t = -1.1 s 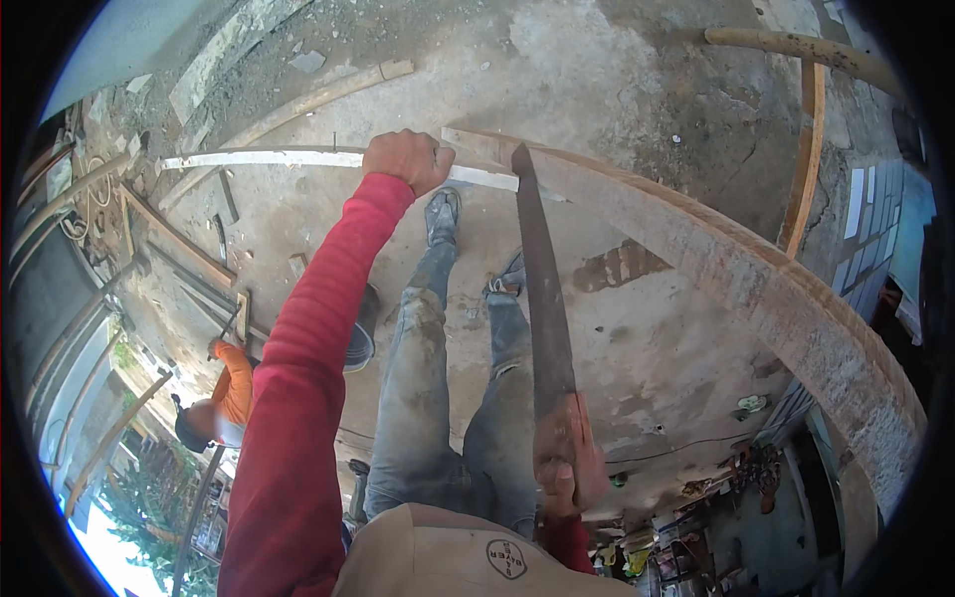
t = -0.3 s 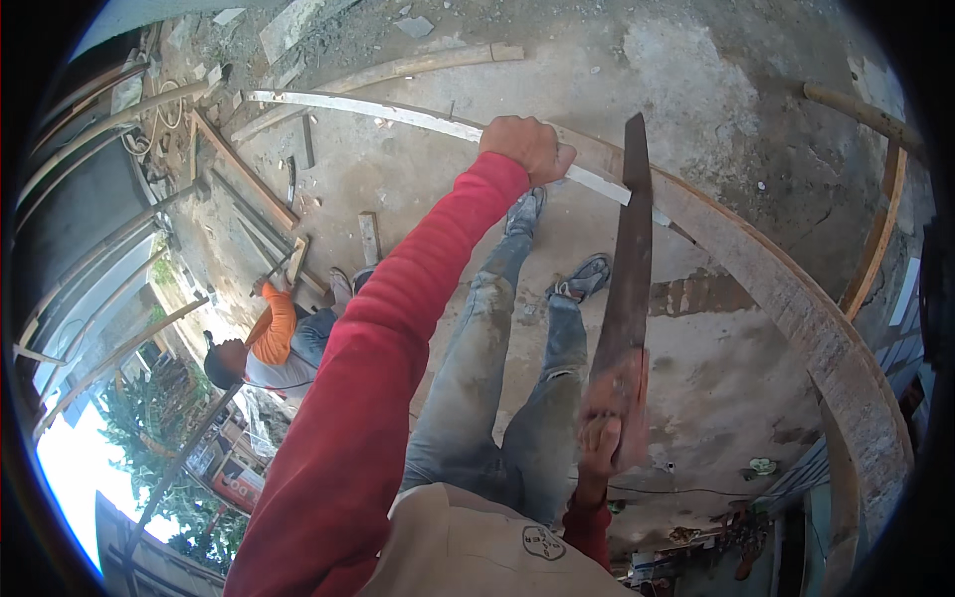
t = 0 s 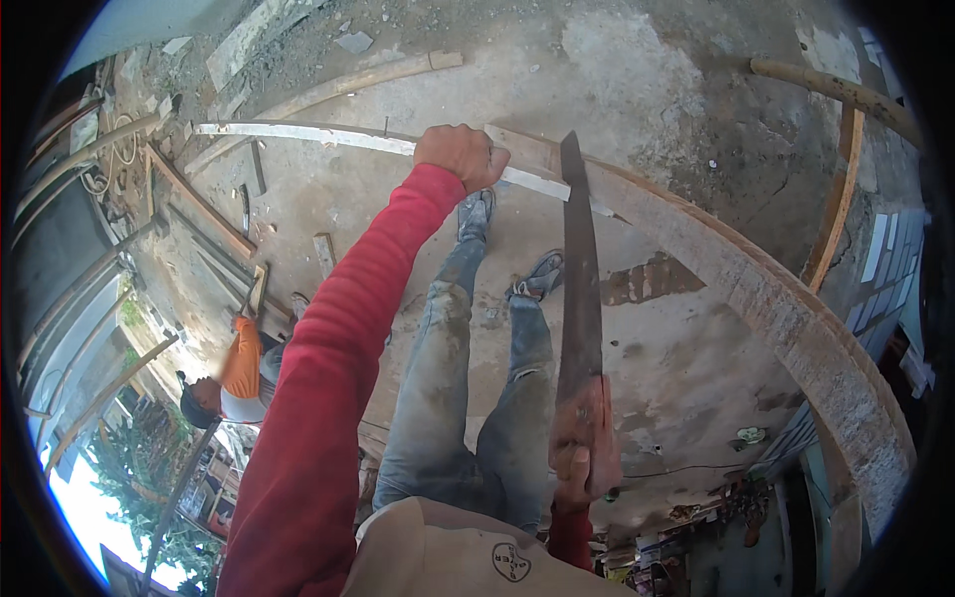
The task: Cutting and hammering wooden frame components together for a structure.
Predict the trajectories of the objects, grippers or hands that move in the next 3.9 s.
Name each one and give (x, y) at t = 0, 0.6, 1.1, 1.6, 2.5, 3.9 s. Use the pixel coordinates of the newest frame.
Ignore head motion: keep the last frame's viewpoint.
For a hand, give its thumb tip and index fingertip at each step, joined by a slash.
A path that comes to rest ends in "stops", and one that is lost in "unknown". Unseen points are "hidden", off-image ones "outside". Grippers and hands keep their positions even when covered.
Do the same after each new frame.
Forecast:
hand saw with reddish handle: (582, 321) (596, 227) (590, 235) (610, 340) (570, 332) hidden
white-painted wooden strip: (385, 143) (406, 134) (396, 132) (395, 131) (393, 149) (790, 276)
left hand: (498, 146)/(474, 152) (506, 144)/(485, 150) (523, 144)/(494, 150) (533, 141)/(503, 146) (392, 128)/(414, 142) unknown
right hand: (589, 345)/(588, 315) (594, 342)/(608, 305) (608, 322)/(595, 322) (616, 407)/(609, 426) (574, 466)/(594, 424) (579, 254)/(602, 228)

